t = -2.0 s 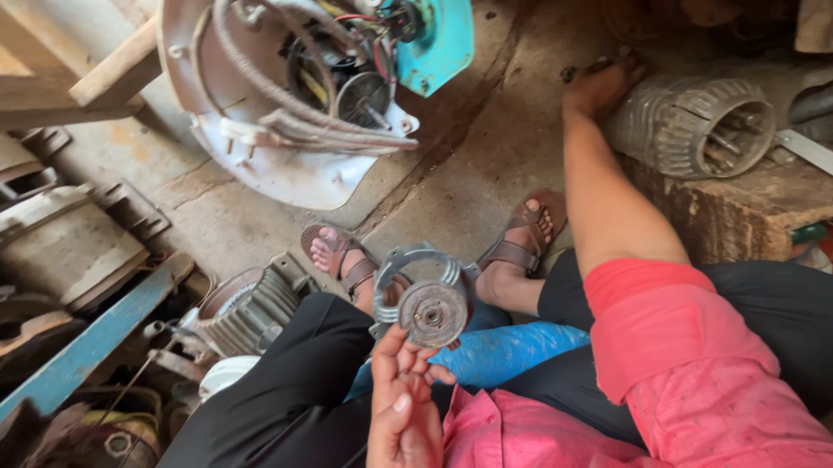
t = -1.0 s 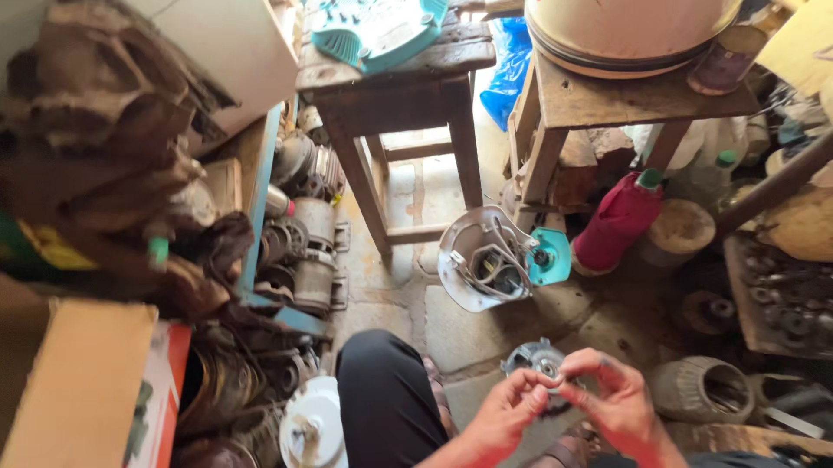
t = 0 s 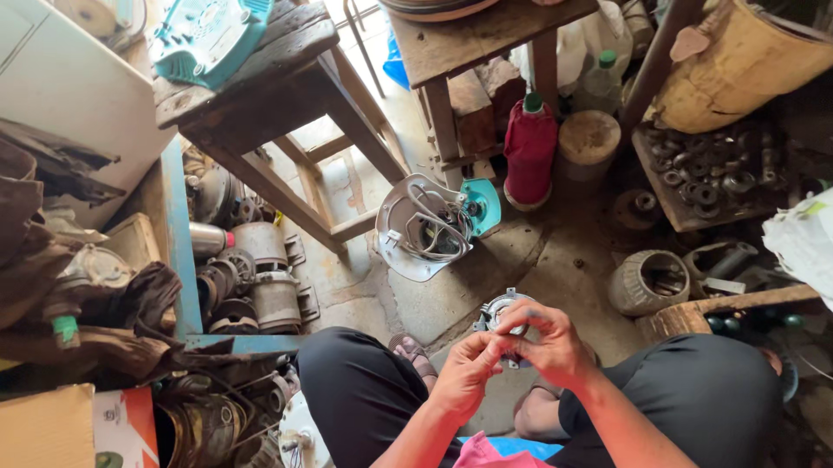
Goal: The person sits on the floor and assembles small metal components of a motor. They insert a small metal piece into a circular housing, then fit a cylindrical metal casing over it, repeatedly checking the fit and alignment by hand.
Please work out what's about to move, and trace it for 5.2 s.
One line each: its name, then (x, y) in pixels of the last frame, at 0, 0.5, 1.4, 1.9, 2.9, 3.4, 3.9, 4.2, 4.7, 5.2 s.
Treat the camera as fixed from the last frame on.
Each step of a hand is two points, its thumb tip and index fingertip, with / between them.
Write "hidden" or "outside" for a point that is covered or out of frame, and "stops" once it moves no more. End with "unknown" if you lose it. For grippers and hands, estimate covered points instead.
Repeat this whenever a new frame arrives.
grey cylindrical metal motor housing: (508, 320) (504, 317) (498, 313) (495, 311) (489, 308) (485, 307) (479, 306) (491, 312) stops
small metal screw: (505, 337) (494, 332) (521, 310) (516, 319) (498, 312) (491, 310) hidden hidden hidden hidden
left hand: (494, 346)/(501, 347) (491, 344)/(497, 345) (510, 354)/(517, 355) (508, 381)/(519, 378) (506, 357)/(513, 353) (509, 358)/(516, 353) (515, 368)/(517, 359) (523, 376)/(526, 369) stops
right hand: (501, 344)/(500, 333) (502, 342)/(498, 333) (526, 314)/(531, 310) (522, 322)/(524, 314) (511, 320)/(508, 310) (501, 320)/(501, 310) (502, 320)/(510, 309) (496, 319)/(519, 319) (517, 333)/(514, 320) (509, 321)/(531, 323)

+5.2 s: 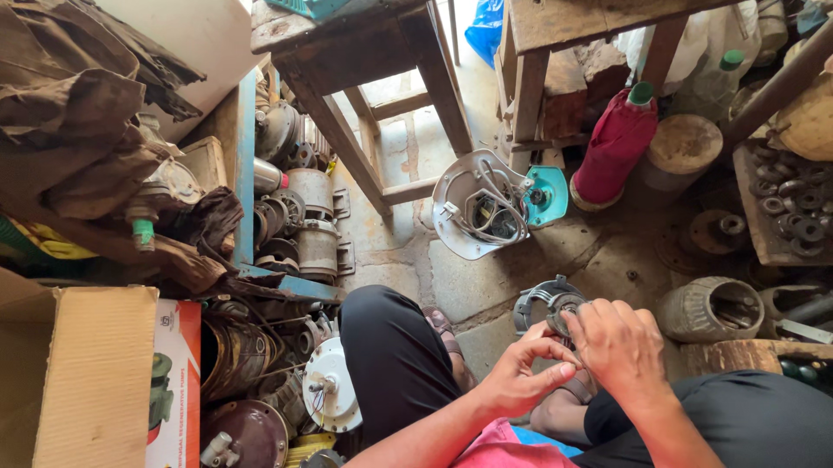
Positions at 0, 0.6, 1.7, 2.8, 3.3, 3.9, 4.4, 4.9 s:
grey cylindrical metal motor housing: (549, 309) (541, 307) (557, 307) (555, 314) (550, 308) (545, 302) (545, 328) (554, 301)
left hand: (572, 374)/(575, 369) (573, 375)/(575, 368) (566, 374)/(569, 368) (559, 375)/(564, 366) (540, 343)/(526, 318) (539, 343)/(513, 308) (540, 357)/(530, 309) (559, 341)/(545, 291)
right hand: (564, 318)/(587, 326) (560, 326)/(585, 330) (584, 317)/(594, 279) (565, 376)/(564, 363) (605, 342)/(601, 340) (543, 335)/(549, 315) (559, 346)/(554, 331) (554, 329)/(555, 312)

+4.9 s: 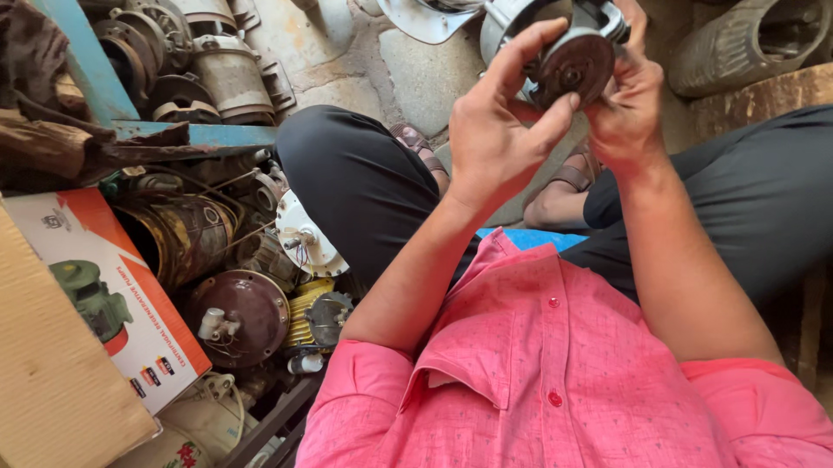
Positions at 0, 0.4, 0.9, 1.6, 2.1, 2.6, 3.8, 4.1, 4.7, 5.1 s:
grey cylindrical metal motor housing: (560, 49) (543, 61) (539, 70) (533, 77) (541, 78) (547, 83) (546, 79) (546, 83) (517, 85) (510, 103)
left hand: (568, 105)/(548, 34) (550, 112)/(532, 43) (542, 116)/(530, 57) (534, 115)/(521, 57) (544, 118)/(531, 60) (542, 119)/(531, 64) (547, 122)/(537, 66) (548, 126)/(539, 68) (541, 123)/(529, 76) (538, 146)/(526, 107)
right hand: (559, 92)/(559, 68) (546, 111)/(543, 71) (534, 115)/(543, 74) (539, 108)/(538, 76) (543, 122)/(544, 81) (549, 124)/(546, 82) (553, 129)/(545, 94) (558, 132)/(546, 95) outside (634, 38)/(639, 20)

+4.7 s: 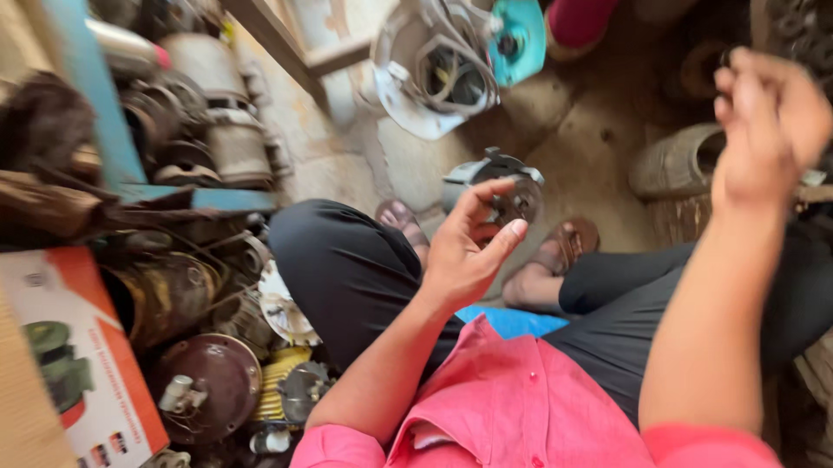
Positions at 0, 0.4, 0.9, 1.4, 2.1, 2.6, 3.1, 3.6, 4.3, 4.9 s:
grey cylindrical metal motor housing: (497, 194) (491, 207) (487, 205) (489, 211) (491, 207) (502, 223) (502, 208) (492, 193) (517, 196) (509, 191)
left hand: (518, 228)/(508, 187) (516, 248)/(505, 211) (515, 241)/(503, 218) (516, 250)/(505, 223) (521, 246)/(510, 221) (532, 265)/(524, 238) (540, 244)/(530, 221) (529, 215)/(529, 199) (531, 216)/(537, 213) (532, 210)/(537, 212)
right hand: (736, 86)/(728, 85) (597, 148)/(600, 135) (552, 144)/(561, 133) (549, 140)/(560, 128) (542, 149)/(546, 143) (545, 143)/(547, 133) (537, 136)/(541, 130) (554, 111)/(562, 104) (546, 226)/(546, 213) (549, 216)/(549, 199)

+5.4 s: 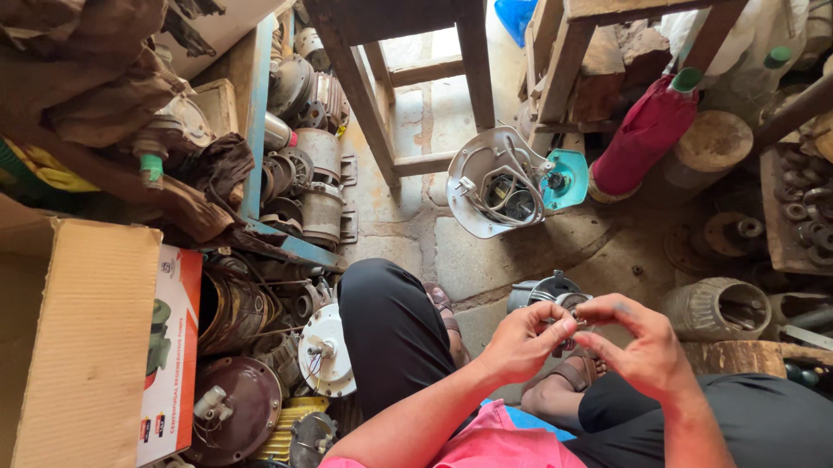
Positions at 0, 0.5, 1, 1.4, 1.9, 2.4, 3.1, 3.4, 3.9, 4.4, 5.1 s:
small metal piece: (577, 320) (575, 323) (570, 319) (569, 315) (587, 319) (572, 323) (558, 329) (563, 330) (559, 340) hidden hidden
left hand: (570, 325)/(574, 328) (569, 326)/(572, 330) (562, 322)/(567, 325) (565, 329)/(567, 327) (565, 341)/(559, 325) (567, 344)/(540, 334) (571, 341)/(556, 307) (570, 342)/(564, 311) (567, 344)/(566, 316) (581, 350)/(568, 309) (559, 352)/(535, 315)
right hand: (581, 336)/(584, 316) (583, 333)/(584, 318) (581, 331)/(583, 316) (583, 327)/(583, 312) (597, 332)/(596, 320) (581, 330)/(582, 320) (568, 336)/(568, 325) (568, 335)/(574, 327) (567, 344)/(571, 335) (622, 330)/(630, 331) (590, 365)/(577, 350)

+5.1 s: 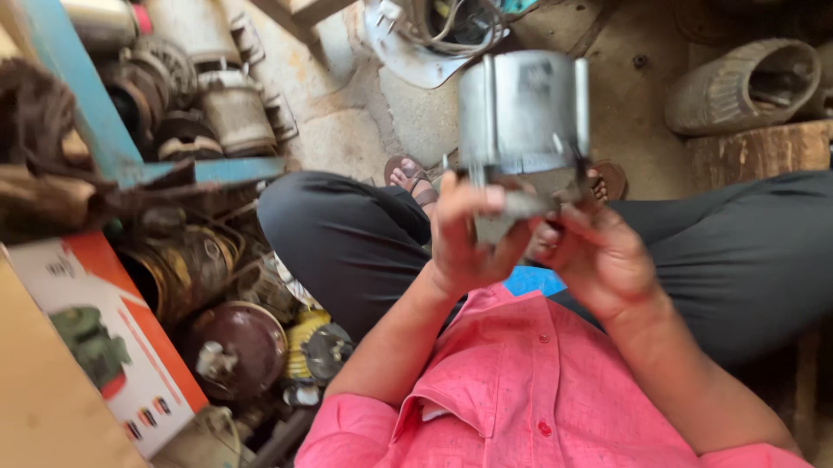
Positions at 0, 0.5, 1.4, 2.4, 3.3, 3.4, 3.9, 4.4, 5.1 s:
grey cylindrical metal motor housing: (525, 130) (549, 227) (560, 192) (579, 183) (578, 168) (576, 162) (574, 146) (577, 153) (548, 121)
left hand: (537, 215)/(494, 188) (489, 333)/(542, 285) (548, 255)/(562, 282) (551, 262)/(526, 262) (543, 246)/(540, 206) (544, 245)/(536, 203) (555, 236)/(531, 177) (551, 241)/(517, 176) (539, 226)/(480, 170)
right hand: (579, 208)/(563, 195) (596, 248)/(540, 233) (569, 225)/(544, 218) (607, 221)/(581, 219) (593, 215)/(560, 197) (599, 218)/(580, 201) (599, 212)/(582, 184) (600, 229)/(575, 201) (602, 199)/(581, 180)

